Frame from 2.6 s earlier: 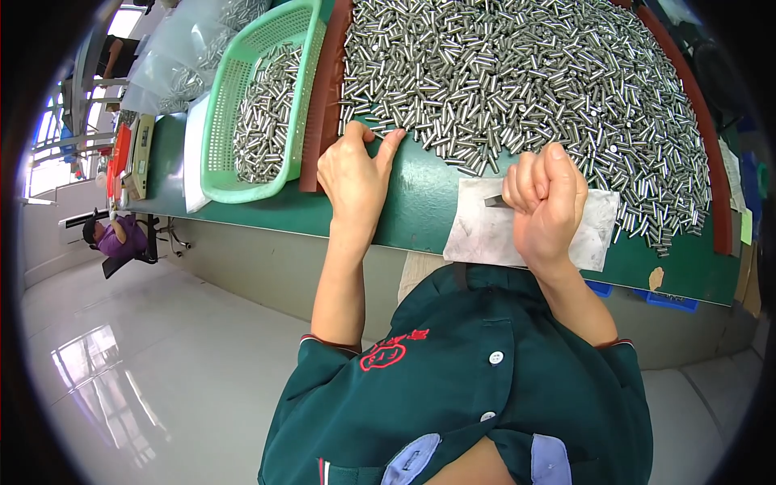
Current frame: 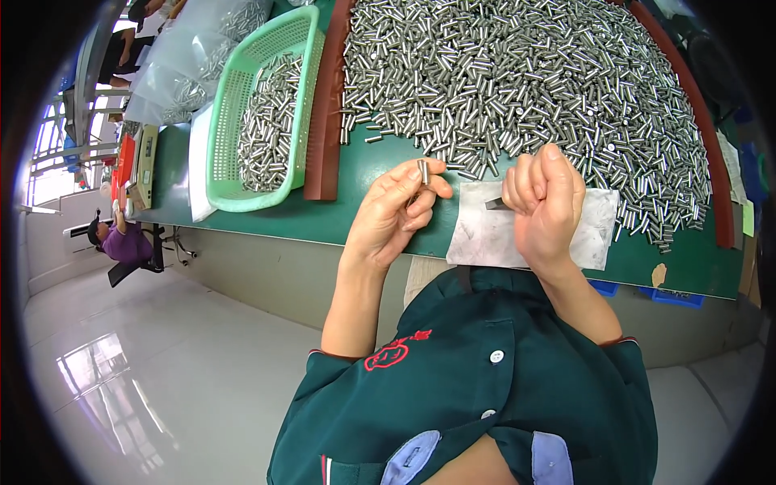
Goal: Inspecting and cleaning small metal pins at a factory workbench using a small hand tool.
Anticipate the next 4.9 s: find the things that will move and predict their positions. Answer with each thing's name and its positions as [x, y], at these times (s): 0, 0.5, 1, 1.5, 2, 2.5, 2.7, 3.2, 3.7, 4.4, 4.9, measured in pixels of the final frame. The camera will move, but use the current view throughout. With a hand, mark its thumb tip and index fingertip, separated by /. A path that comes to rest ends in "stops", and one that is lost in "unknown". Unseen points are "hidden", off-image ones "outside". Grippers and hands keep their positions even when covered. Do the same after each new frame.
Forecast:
small metal pin: [373, 139] [373, 139] [379, 145] [476, 205] [477, 206] [477, 207] [475, 207] [476, 205] [458, 188] hidden hidden
left hand: [416, 171]/[438, 163] [393, 159]/[422, 172] [370, 153]/[366, 148] [461, 214]/[460, 212] [460, 214]/[460, 210] [460, 215]/[459, 211] [460, 215]/[459, 212] [461, 213]/[458, 210] [447, 188]/[464, 175] [470, 178]/[445, 183] [441, 185]/[438, 181]

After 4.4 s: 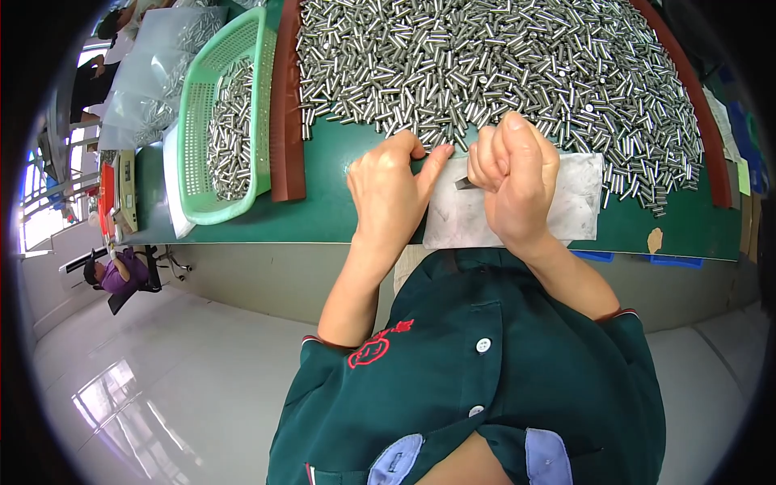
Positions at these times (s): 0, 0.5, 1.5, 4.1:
small metal pin: hidden [419, 160] [392, 163] hidden
handful of small metal pins: hidden [383, 178] [381, 180] [364, 170]
left hand: [438, 155]/[412, 164] [409, 167]/[405, 163] [378, 154]/[394, 153] [391, 149]/[401, 151]

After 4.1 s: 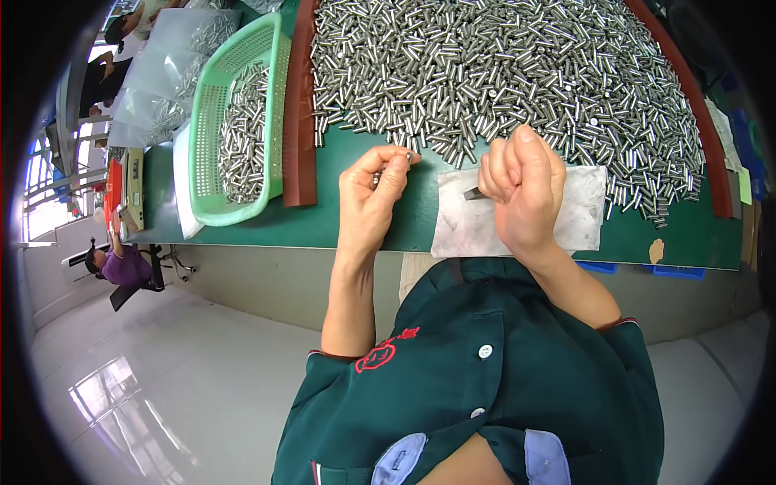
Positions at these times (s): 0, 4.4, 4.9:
handful of small metal pins: [376, 179] [401, 161] [398, 164]
left hand: [402, 159]/[412, 162] [389, 163]/[403, 152] [386, 161]/[405, 152]

